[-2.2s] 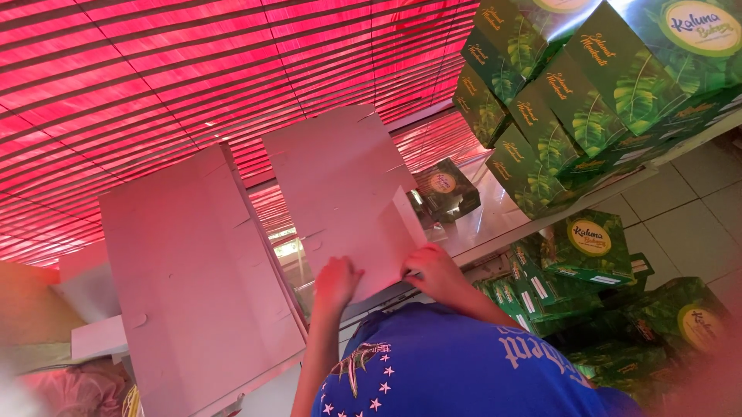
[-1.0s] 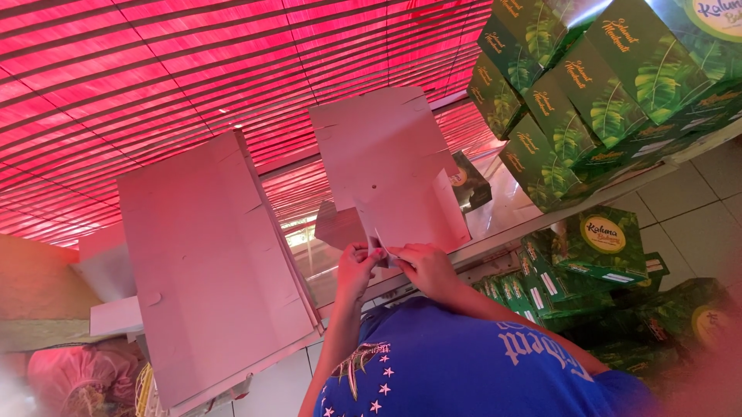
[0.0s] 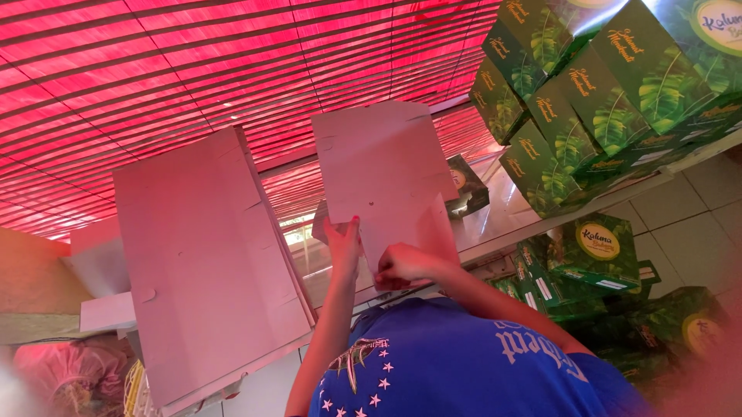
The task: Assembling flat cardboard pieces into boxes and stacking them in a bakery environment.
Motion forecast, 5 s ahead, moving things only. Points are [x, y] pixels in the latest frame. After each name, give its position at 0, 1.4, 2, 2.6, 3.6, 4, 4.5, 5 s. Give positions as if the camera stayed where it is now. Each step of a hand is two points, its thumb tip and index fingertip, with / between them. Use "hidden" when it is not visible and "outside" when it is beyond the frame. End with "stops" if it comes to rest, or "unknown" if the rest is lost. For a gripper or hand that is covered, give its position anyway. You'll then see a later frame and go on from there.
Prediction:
green and white cardboard bakery box: [384, 191] [385, 213] [387, 210] [389, 210] [386, 207] [386, 210] [368, 218] [353, 223]
left hand: [355, 218]/[327, 217] [366, 239]/[358, 233] [365, 234]/[365, 235] [366, 235]/[351, 226] [366, 240]/[356, 233] [358, 242]/[345, 236] [394, 225]/[393, 202] [391, 200]/[378, 204]
right hand: [382, 281]/[383, 280] [379, 234]/[369, 225] [381, 228]/[375, 228] [379, 234]/[371, 230] [382, 249]/[374, 236] [442, 221]/[458, 210] [423, 235]/[421, 228] [419, 248]/[418, 243]

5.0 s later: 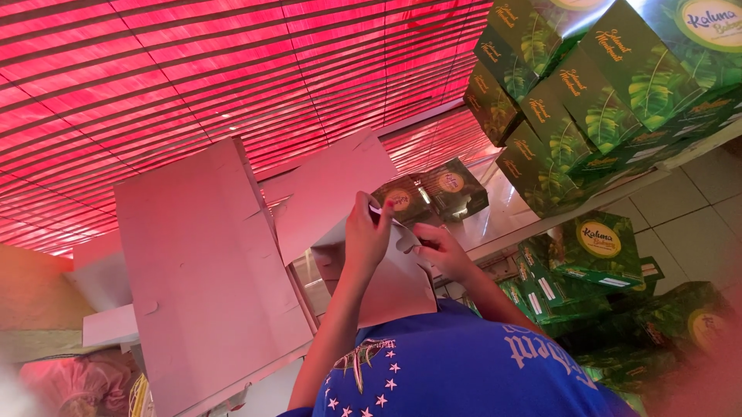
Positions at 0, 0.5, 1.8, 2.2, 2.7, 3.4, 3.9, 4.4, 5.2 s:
green and white cardboard bakery box: [351, 227] [362, 214] [366, 214] [367, 212] [365, 209] [373, 245] [378, 249] [372, 259] [380, 262]
left hand: [389, 203]/[376, 207] [391, 220]/[388, 204] [409, 243]/[406, 229] [410, 242]/[406, 236] [422, 268]/[415, 248] [402, 244]/[397, 233] [395, 231]/[395, 204] [385, 263]/[414, 241] [401, 242]/[409, 230]
right hand: [418, 250]/[417, 245] [418, 215]/[412, 222] [427, 208]/[419, 211] [431, 167]/[421, 167] [440, 185]/[434, 175] [428, 230]/[425, 221] [420, 240]/[416, 232] [422, 255]/[416, 247] [420, 253]/[412, 246]

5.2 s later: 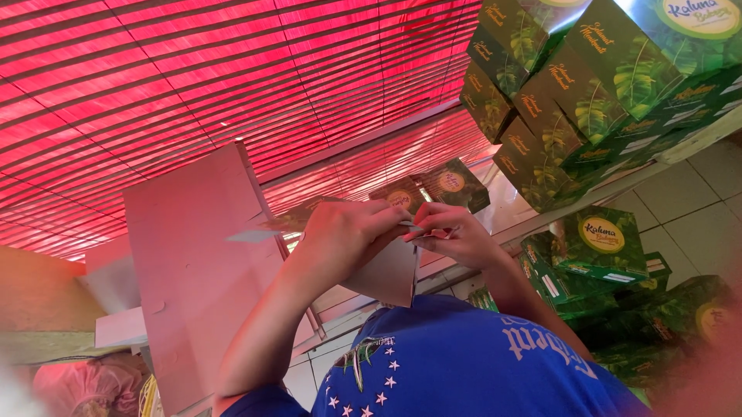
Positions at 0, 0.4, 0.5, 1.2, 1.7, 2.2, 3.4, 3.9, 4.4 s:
green and white cardboard bakery box: [377, 255] [377, 256] [377, 256] [388, 223] [379, 204] [381, 212] [365, 211] [354, 221] [351, 229]
left hand: [396, 233]/[403, 220] [399, 240]/[414, 230] [397, 241]/[410, 232] [392, 227]/[388, 214] [380, 210]/[377, 200] [359, 207]/[350, 207] [402, 220]/[394, 220] [406, 226]/[400, 222] [400, 224]/[391, 212]
right hand: [417, 246]/[409, 238] [418, 250]/[410, 243] [418, 249]/[412, 242] [439, 203]/[435, 197] [434, 202]/[434, 197] [423, 205]/[425, 200] [416, 211]/[421, 208] [422, 216]/[426, 210] [412, 234]/[416, 221]

